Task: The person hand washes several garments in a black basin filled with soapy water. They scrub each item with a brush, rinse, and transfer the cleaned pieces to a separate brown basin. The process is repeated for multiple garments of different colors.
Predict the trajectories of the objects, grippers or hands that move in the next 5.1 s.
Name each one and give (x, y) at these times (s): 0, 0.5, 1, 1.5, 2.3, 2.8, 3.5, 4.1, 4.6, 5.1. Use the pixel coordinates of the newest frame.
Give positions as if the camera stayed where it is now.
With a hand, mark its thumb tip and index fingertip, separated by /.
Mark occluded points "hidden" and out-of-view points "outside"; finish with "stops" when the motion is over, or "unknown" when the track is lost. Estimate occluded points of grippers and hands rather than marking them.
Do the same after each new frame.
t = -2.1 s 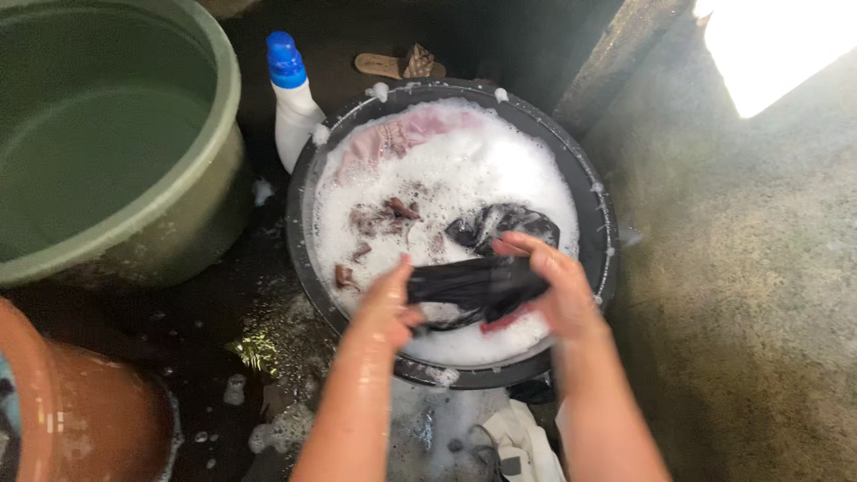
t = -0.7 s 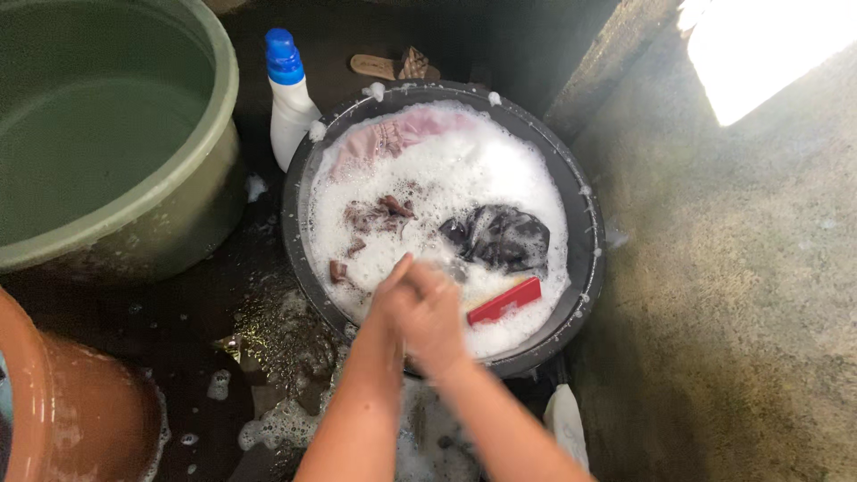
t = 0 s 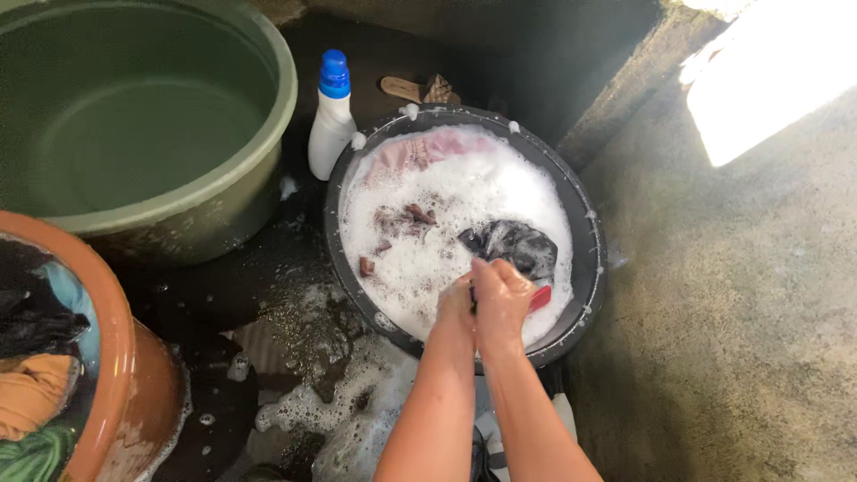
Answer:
magenta garment: hidden hidden hidden hidden hidden hidden hidden (373, 278) (440, 244) (440, 256)
red scrub brush with yellow bristles: (540, 297) (540, 297) (540, 297) (540, 297) (540, 297) (540, 297) (540, 297) (540, 297) (540, 297) (526, 320)
large black garment: (514, 248) (514, 248) (514, 248) (514, 248) (514, 248) (514, 248) (507, 277) (457, 258) (523, 253) (523, 253)
pale mauve garment: (418, 150) (418, 150) (418, 150) (418, 150) (418, 150) (418, 150) (428, 176) (472, 195) (494, 180) (494, 180)
left hand: (474, 266)/(488, 276) (472, 262)/(493, 273) (240, 96)/(252, 122) (58, 312)/(46, 275) (155, 285)/(142, 291) (439, 223)/(438, 213) (444, 261)/(451, 257) (367, 271)/(354, 268) (442, 241)/(427, 248) (444, 236)/(433, 251)
right hand: (478, 265)/(481, 289) (483, 261)/(484, 275) (425, 249)/(420, 249) (125, 326)/(83, 294) (311, 248)/(302, 243) (462, 269)/(467, 243) (422, 350)/(419, 344) (467, 281)/(471, 266) (466, 296)/(479, 263) (502, 351)/(499, 319)

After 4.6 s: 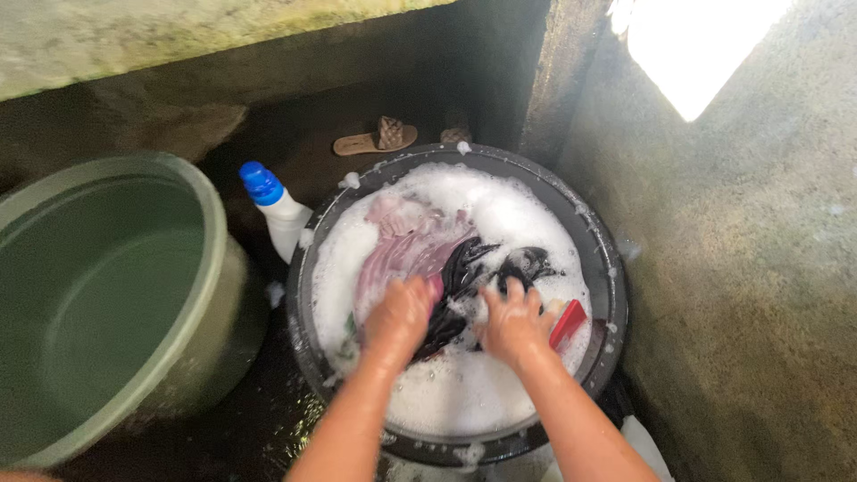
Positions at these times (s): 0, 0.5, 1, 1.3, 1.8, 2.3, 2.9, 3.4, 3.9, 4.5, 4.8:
magenta garment: (431, 289) (441, 295) (441, 256) (436, 307) (442, 289) (413, 293) (409, 268) (469, 293) (449, 320) (458, 325) (458, 324)
red scrub brush with yellow bristles: (566, 324) (529, 366) (524, 376) (530, 377) (511, 369) (465, 259) (386, 370) (554, 274) (472, 315) (444, 314) (484, 312)
left hand: (431, 288)/(421, 297) (437, 275)/(434, 291) (388, 183)/(408, 173) (428, 289)/(414, 303) (441, 254)/(431, 253) (402, 301)/(395, 306) (414, 199)/(416, 207) (421, 275)/(423, 285) (383, 329)/(399, 336) (392, 331)/(409, 332) (393, 334)/(410, 335)
right hand: (477, 333)/(481, 292) (533, 383)/(522, 345) (512, 375)/(523, 340) (532, 390)/(516, 342) (513, 388)/(519, 352) (457, 284)/(458, 286) (391, 399)/(400, 378) (540, 278)/(559, 263) (455, 326)/(455, 305) (426, 326)/(423, 313) (468, 321)/(470, 295)

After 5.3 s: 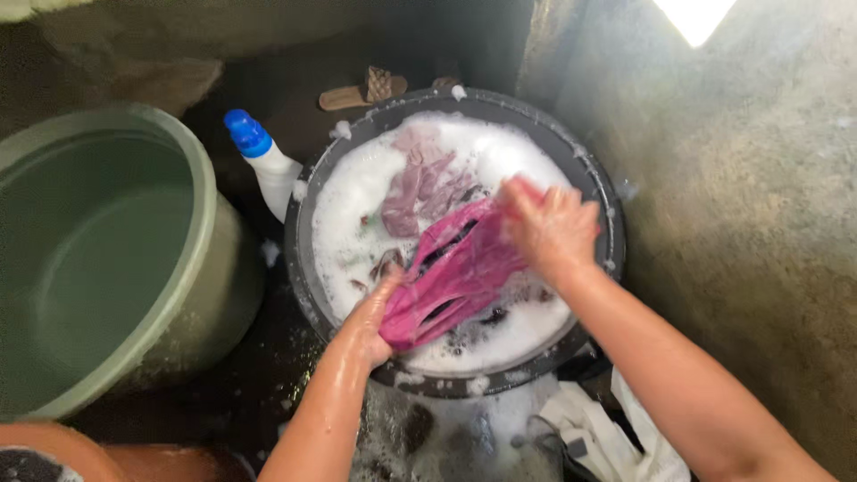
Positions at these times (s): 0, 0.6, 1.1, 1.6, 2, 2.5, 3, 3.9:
magenta garment: (453, 272) (475, 280) (439, 328) (430, 296) (444, 283) (434, 323) (432, 331) (408, 280)
red scrub brush with yellow bristles: (522, 198) (549, 227) stops
left hand: (392, 275)/(414, 290) (419, 264)/(432, 271) (424, 267)/(428, 285) (396, 254)/(415, 271) (413, 264)/(424, 270) (420, 273)/(434, 282) (427, 275)/(439, 279) (362, 227)/(380, 229)
right hand: (503, 228)/(505, 197) (421, 247)/(418, 246) (400, 286)/(400, 259) (439, 232)/(456, 251) (442, 256)/(440, 236) (411, 236)/(420, 241) (407, 248)/(420, 266) (468, 293)/(487, 284)

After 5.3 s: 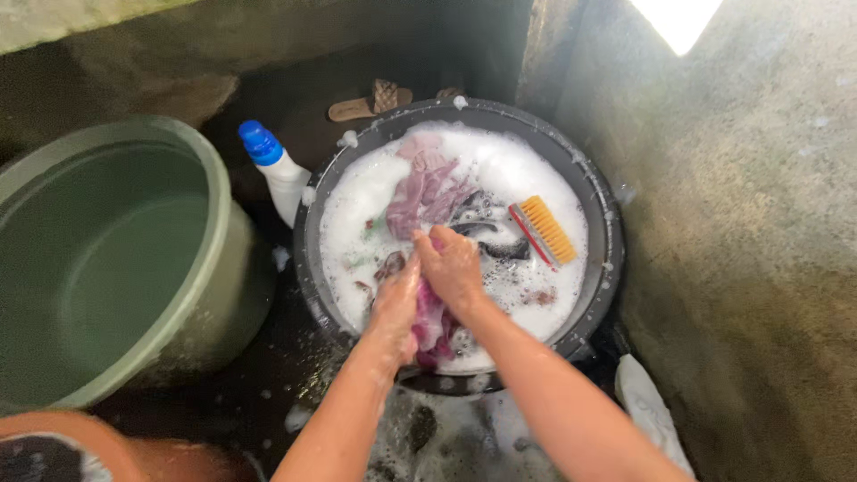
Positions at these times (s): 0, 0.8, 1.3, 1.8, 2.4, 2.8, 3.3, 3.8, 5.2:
magenta garment: (430, 321) (423, 314) (449, 267) (401, 291) (443, 283) (441, 281) (439, 279) hidden outside
left hand: (415, 246)/(443, 254) (400, 261)/(417, 272) (429, 277)/(433, 274) (416, 263)/(425, 290) (445, 325)/(443, 298) (433, 320)/(432, 311) (416, 265)/(420, 266) (438, 246)/(471, 260) outside
right hand: (413, 240)/(427, 258) (424, 255)/(427, 260) (478, 222)/(475, 202) (413, 252)/(415, 256) (475, 288)/(475, 273) (454, 312)/(461, 311) (453, 257)/(450, 250) (450, 261)/(453, 263) outside/(46, 481)

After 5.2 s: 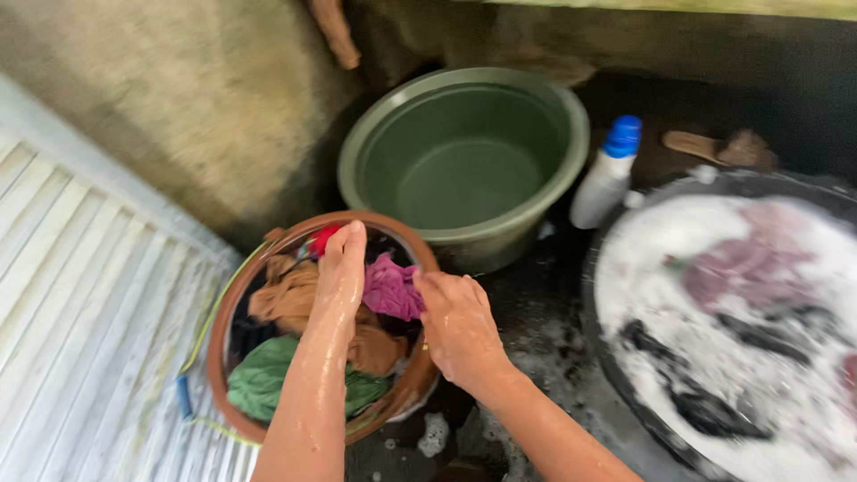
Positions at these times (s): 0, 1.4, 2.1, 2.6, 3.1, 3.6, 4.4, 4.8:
green garment: (676, 265) (676, 265) (725, 332) (780, 354) (738, 378) (715, 433) (775, 430) (747, 422)
pale mauve garment: (753, 261) (760, 297) stops
left hand: (359, 224)/(362, 230) (641, 296)/(628, 294) (695, 337)/(695, 338) (699, 326)/(706, 346) (706, 328)/(715, 356) (725, 328)/(720, 355) (729, 324)/(741, 361) (778, 348)/(746, 339)
right hand: (428, 317)/(420, 277) (692, 371)/(703, 357) (751, 386)/(730, 385) (699, 362)/(693, 367) (698, 373)/(698, 361) (741, 365)/(759, 351) (734, 354)/(735, 353) (807, 345)/(778, 333)

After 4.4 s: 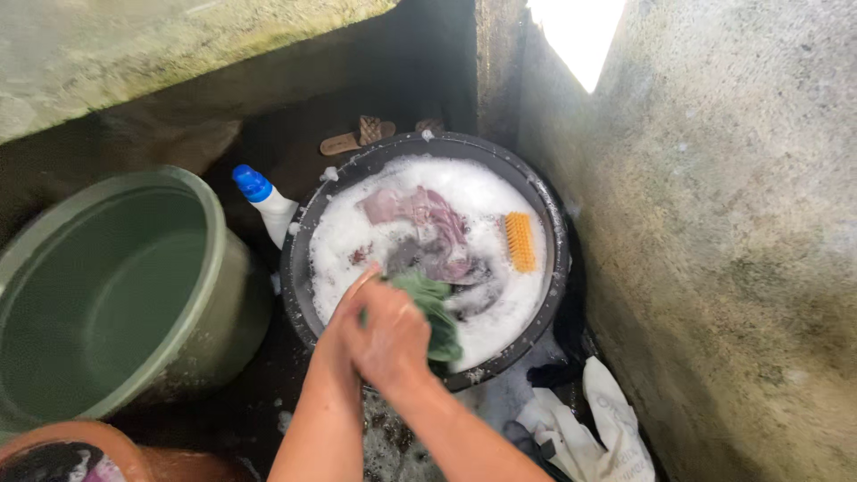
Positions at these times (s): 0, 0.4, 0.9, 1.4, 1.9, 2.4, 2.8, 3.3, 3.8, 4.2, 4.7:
green garment: (428, 319) (430, 320) (424, 323) (411, 319) (428, 313) (412, 314) (408, 331) (404, 345) (425, 303) (411, 323) (433, 346)
left hand: (382, 265)/(409, 281) (412, 258)/(407, 261) (409, 261)/(414, 261) (384, 240)/(404, 243) (375, 261)/(408, 277) (391, 265)/(400, 284) (396, 266)/(397, 271) (363, 248)/(384, 268) (358, 264)/(341, 279) (398, 292)/(363, 284) (379, 301)/(374, 298)
right hand: (360, 299)/(363, 296) (417, 247)/(408, 248) (417, 241)/(414, 238) (390, 240)/(395, 226) (353, 307)/(373, 302) (413, 267)/(407, 257) (404, 240)/(425, 241) (370, 280)/(379, 273) (510, 238)/(520, 225) (417, 300)/(434, 270) (441, 295)/(450, 288)

